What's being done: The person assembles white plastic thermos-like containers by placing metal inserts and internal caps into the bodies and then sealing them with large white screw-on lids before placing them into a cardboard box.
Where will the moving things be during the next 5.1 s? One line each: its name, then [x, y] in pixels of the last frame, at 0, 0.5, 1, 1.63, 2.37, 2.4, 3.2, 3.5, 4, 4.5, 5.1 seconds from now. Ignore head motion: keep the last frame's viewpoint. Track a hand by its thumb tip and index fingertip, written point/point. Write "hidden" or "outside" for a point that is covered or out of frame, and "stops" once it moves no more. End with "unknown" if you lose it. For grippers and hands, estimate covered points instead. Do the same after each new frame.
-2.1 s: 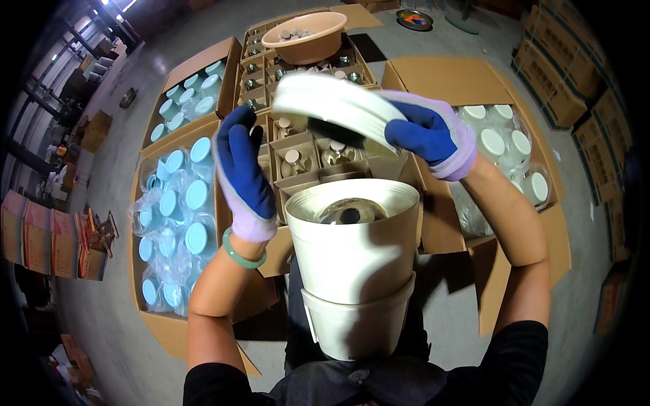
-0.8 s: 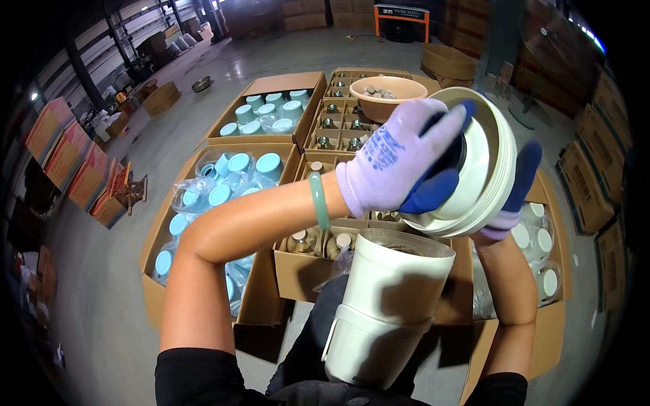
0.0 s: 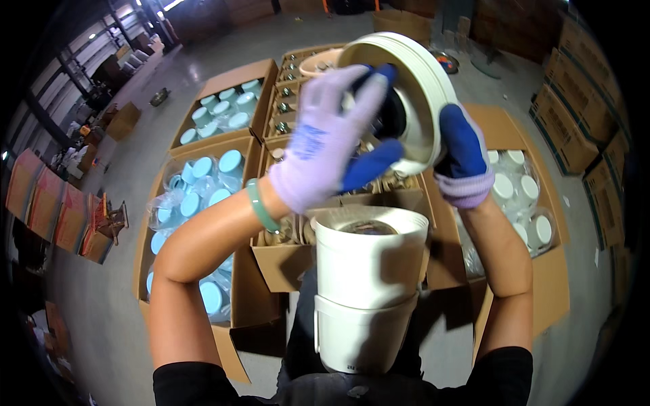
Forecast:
white thermos body: [368, 292] [364, 293] [367, 294] [358, 297] [365, 291] [366, 289] [355, 295] [356, 295] [359, 301] [358, 313] [391, 354]
white screw-on lid: [401, 101] [367, 208] [378, 215] [355, 222] [363, 222] [368, 218] [366, 224] [359, 226] [365, 226] [366, 241] [452, 309]
black round cap: [388, 112] [355, 196] [351, 203] [347, 212] [353, 214] [369, 214] [368, 218] [368, 217] [367, 216] [366, 232] hidden
left hand: [377, 140]/[368, 72] [304, 177]/[349, 179] [330, 203]/[348, 198] [294, 181]/[331, 186] [289, 184]/[334, 181] [279, 184]/[325, 172] [315, 198]/[345, 220] [302, 178]/[336, 199] [320, 191]/[334, 215] [326, 216]/[332, 229] [428, 336]/[443, 308]
right hand: [442, 106]/[403, 87] [408, 226]/[379, 199] [399, 214]/[377, 201] [401, 256]/[384, 206] [406, 222]/[389, 195] [405, 215]/[387, 188] [388, 245]/[363, 212] [396, 253]/[362, 213] [395, 250]/[368, 210] [378, 240]/[356, 220] [424, 307]/[432, 287]

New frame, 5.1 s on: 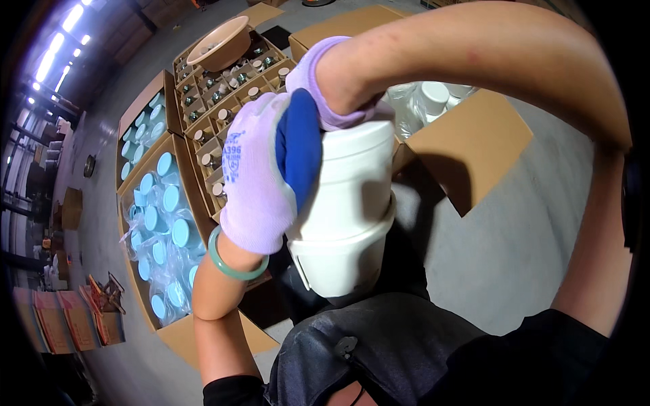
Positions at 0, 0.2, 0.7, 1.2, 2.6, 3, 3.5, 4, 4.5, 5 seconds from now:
white thermos body: [343, 218] [330, 212] [250, 247] [297, 195] [297, 195] [287, 207] [282, 205] [333, 162] [379, 105] [405, 75]
white screw-on lid: [350, 134] [323, 120] [169, 208] [261, 116] hidden hidden hidden hidden hidden hidden
clear plastic bag: hidden hidden [278, 173] [228, 42] [261, 158] [274, 169] [349, 205] [379, 209] [409, 158] [414, 111]
left hand: [296, 132]/[292, 105] [262, 122]/[259, 101] [141, 228]/[153, 240] [186, 113]/[197, 105] [283, 268]/[279, 251] [318, 285]/[293, 265] [218, 251]/[172, 200] [357, 53]/outside [385, 21]/outside [415, 65]/[407, 23]
right hand: [314, 138]/[317, 125] [248, 112]/[261, 110] [306, 165]/[296, 159] [234, 30]/[235, 35] [374, 218]/[355, 209] [343, 242]/[333, 220] [268, 122]/[251, 107] [467, 129]/[433, 104] [402, 47]/[395, 25] [393, 42]/[382, 34]

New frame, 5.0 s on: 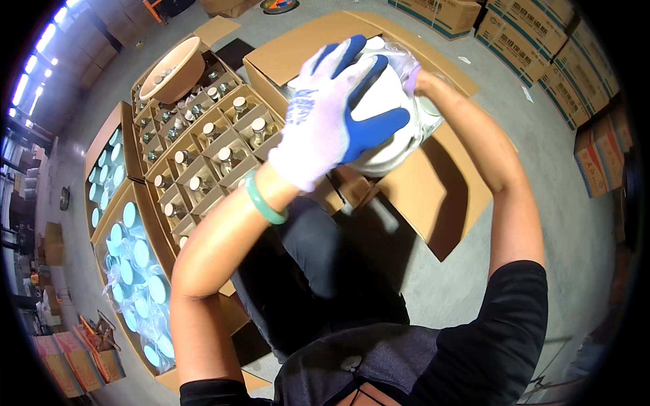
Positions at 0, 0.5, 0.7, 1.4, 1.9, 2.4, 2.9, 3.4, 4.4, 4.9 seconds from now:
white thermos body: [381, 117] [375, 123] [380, 132] [371, 144] [386, 147] [361, 145] [373, 148] stops
clear plastic bag: [391, 152] [368, 146] [373, 156] [356, 123] [371, 137] [392, 146] stops
white thermos body: [411, 120] [411, 120] [411, 120] [411, 120] [411, 120] [404, 124] [390, 89] [181, 123] [234, 316] [242, 360]
clear plastic bag: hidden hidden hidden [374, 78] [374, 78] [341, 83] [331, 76] [301, 172] [177, 197] [197, 166]
left hand: [395, 119]/[387, 58] [401, 68]/[389, 38] [393, 83]/[389, 51] [383, 160]/[385, 143] [388, 175]/[384, 152] [381, 169]/[384, 148] [389, 163]/[380, 131] [189, 156]/[145, 117] [154, 203]/[167, 185] [130, 186]/[151, 176]
right hand: [366, 68]/[352, 57] [370, 55]/[361, 48] [375, 58]/[367, 51] [372, 142]/[360, 137] [406, 120]/[401, 116] [409, 117]/[405, 113] [439, 83]/[424, 73] [289, 114]/[286, 57] [371, 309]/[351, 286] [221, 175]/[201, 161]

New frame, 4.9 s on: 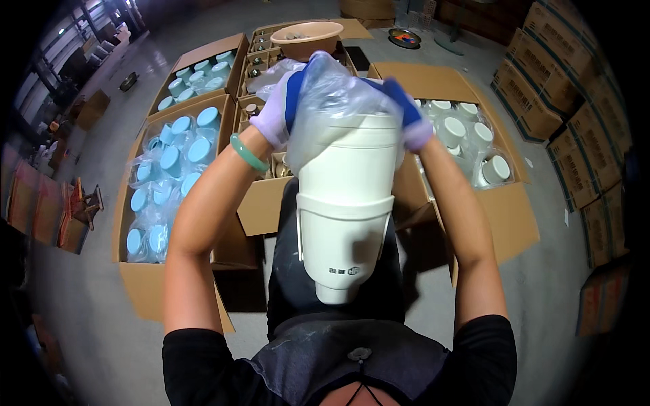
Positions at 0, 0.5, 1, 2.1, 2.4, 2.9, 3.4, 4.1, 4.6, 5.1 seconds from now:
white thermos body: [345, 208] [312, 199] [313, 136] [329, 134] [326, 142] [323, 132] [323, 132] [325, 177] [336, 192] [335, 194]
white screw-on lid: [350, 120] [315, 112] [313, 107] [323, 94] [323, 97] [297, 129] [289, 123] [292, 137] [294, 146] [277, 82]
black round cap: hidden hidden hidden [316, 108] [313, 111] [295, 137] hidden hidden [302, 147] [279, 116]
clear plastic bag: [330, 101] [355, 181] hidden hidden hidden hidden hidden hidden hidden hidden
shiny silver thermos insert: [361, 123] [361, 123] [361, 123] [361, 123] [361, 123] [355, 124] [349, 69] [319, 95] [327, 124] hidden
left hand: [307, 68]/[324, 75] [303, 114]/[308, 110] [280, 108]/[291, 98] [283, 106]/[273, 68] [295, 110]/[292, 80] [274, 117]/[284, 120] [320, 94]/[342, 114] [272, 88]/[312, 83] [298, 153]/[306, 137] [279, 89]/[285, 78]
right hand: [366, 109]/[356, 94] [369, 253]/[362, 247] [334, 127]/[323, 110] [343, 122]/[342, 92] [336, 104]/[313, 101] [351, 123]/[361, 109] [346, 84]/[349, 43] [349, 111]/[316, 67] [351, 132]/[330, 119] [315, 87]/[285, 59]

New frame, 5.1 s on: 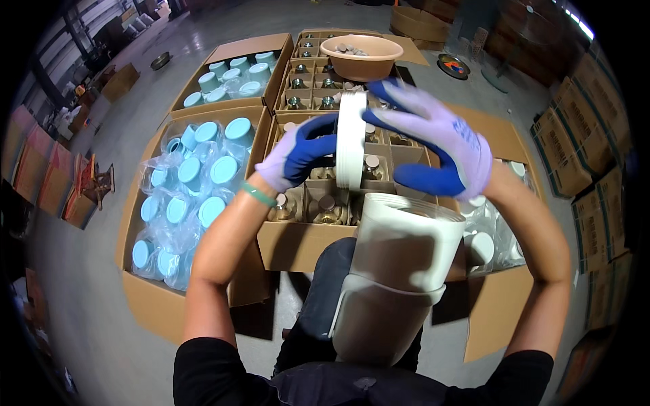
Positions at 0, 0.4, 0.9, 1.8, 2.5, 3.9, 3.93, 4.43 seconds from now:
white screw-on lid: [351, 140] [296, 120] [393, 203] [490, 129] [434, 198] [447, 215] [449, 214] [435, 216]
black round cap: [335, 169] [307, 115] [349, 119] [436, 138] hidden hidden hidden [415, 205]
left hand: [348, 143]/[351, 121] [306, 152]/[283, 81] [351, 239]/[314, 122] [389, 149]/[441, 86] [371, 163]/[392, 171] [403, 188]/[405, 194] [392, 185]/[402, 191] [360, 165]/[380, 171]
right hand: [404, 166]/[376, 116] [357, 154]/[367, 29] [413, 316]/[352, 85] [499, 120]/[472, 63] [450, 218]/[423, 185] [419, 218]/[416, 196] [425, 223]/[422, 198] [461, 240]/[448, 191]

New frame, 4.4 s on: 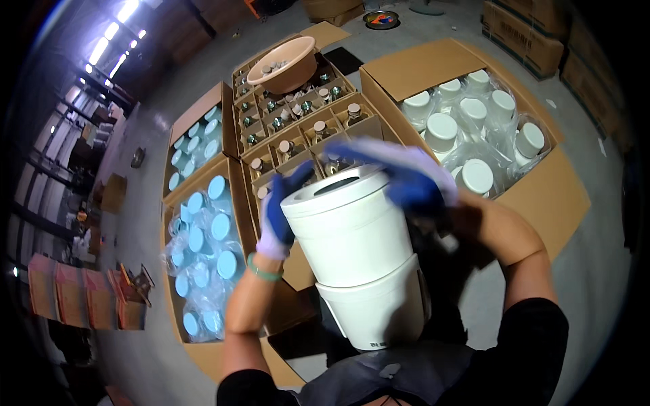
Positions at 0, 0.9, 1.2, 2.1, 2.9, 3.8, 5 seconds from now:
white thermos body: [361, 266] [367, 265] [354, 271] [346, 279] [396, 299] [351, 296] [360, 265]
white screw-on lid: [335, 191] [343, 188] [327, 202] [307, 213] [411, 220] [320, 217] [346, 193]
clear plastic bag: hidden hidden hidden hidden hidden [350, 104] [324, 182]
left hand: [279, 176]/[311, 167] [267, 182]/[307, 176] [276, 185]/[305, 187] [262, 187]/[288, 202] [354, 211]/[359, 211] [255, 200]/[280, 211] [277, 231]/[269, 221]
right hand: [377, 199]/[341, 159] [370, 181]/[338, 162] [352, 212]/[322, 182] [333, 225]/[302, 202] [404, 203]/[407, 177] [378, 77]/[380, 72] [406, 170]/[400, 161]

